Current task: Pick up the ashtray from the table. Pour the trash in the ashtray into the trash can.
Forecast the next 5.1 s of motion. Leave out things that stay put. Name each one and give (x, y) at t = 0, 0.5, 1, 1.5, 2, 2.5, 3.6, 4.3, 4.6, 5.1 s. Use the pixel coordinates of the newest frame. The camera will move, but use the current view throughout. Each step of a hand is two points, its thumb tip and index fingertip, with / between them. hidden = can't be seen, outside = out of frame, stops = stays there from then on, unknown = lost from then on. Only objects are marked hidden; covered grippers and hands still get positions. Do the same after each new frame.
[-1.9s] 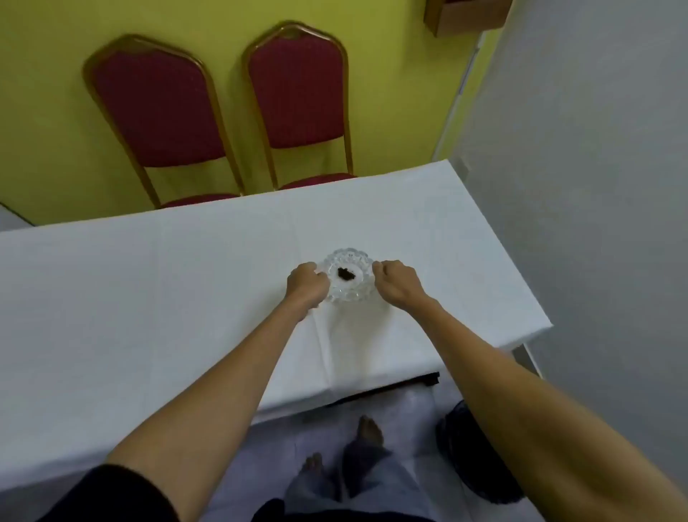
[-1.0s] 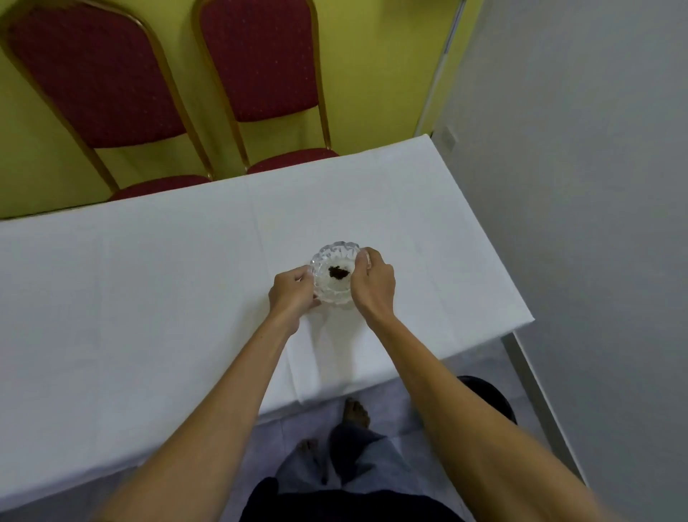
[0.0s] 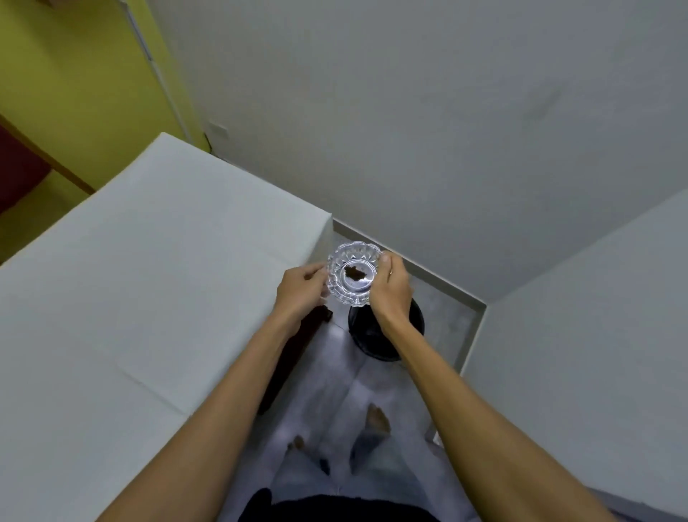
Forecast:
clear glass ashtray: (356, 273) (420, 279) (401, 300) (400, 306) (406, 305) (415, 306) (421, 311) (416, 308) (415, 318) (406, 319)
black lined trash can: (386, 325) (386, 325) (386, 325) (387, 321) (396, 323) (405, 322) (403, 320) stops
small clump of brown trash: (355, 273) (419, 279) (400, 300) (399, 306) (406, 305) (409, 310) hidden hidden hidden hidden
left hand: (329, 269)/(339, 264) (369, 281)/(368, 290) (354, 310)/(345, 304) (359, 318)/(352, 298) (366, 316)/(371, 292) (378, 314)/(385, 290) (380, 312)/(384, 290) (377, 315)/(381, 291) stops
right hand: (388, 256)/(375, 267) (445, 263)/(434, 266) (417, 287)/(411, 287) (412, 293)/(408, 288) (410, 290)/(407, 287) (415, 289)/(413, 290) (420, 297)/(420, 299) (417, 294)/(415, 294) (426, 306)/(422, 304) (416, 304)/(410, 303)

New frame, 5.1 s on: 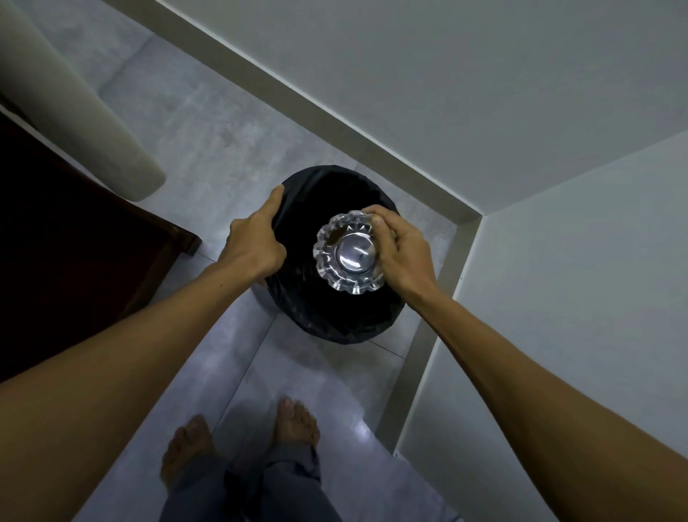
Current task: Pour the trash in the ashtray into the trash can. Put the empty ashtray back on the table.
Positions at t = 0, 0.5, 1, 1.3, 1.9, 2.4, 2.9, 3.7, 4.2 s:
clear glass ashtray: (353, 252) (352, 256) (369, 248) (380, 254) (387, 267) (339, 254) (325, 244) hidden hidden
black lined trash can: (335, 254) (337, 256) (337, 257) (336, 260) (340, 261) (312, 260) (297, 265) hidden hidden
left hand: (267, 244)/(278, 179) (273, 248)/(280, 182) (277, 249)/(284, 182) (277, 254)/(284, 186) (279, 257)/(286, 190) (230, 267)/(242, 197) (227, 259)/(204, 211) unknown
right hand: (380, 215)/(363, 211) (358, 216)/(351, 225) (360, 213)/(358, 216) (372, 214)/(372, 220) (379, 230)/(377, 230) (348, 217)/(340, 222) (355, 210)/(341, 204) unknown

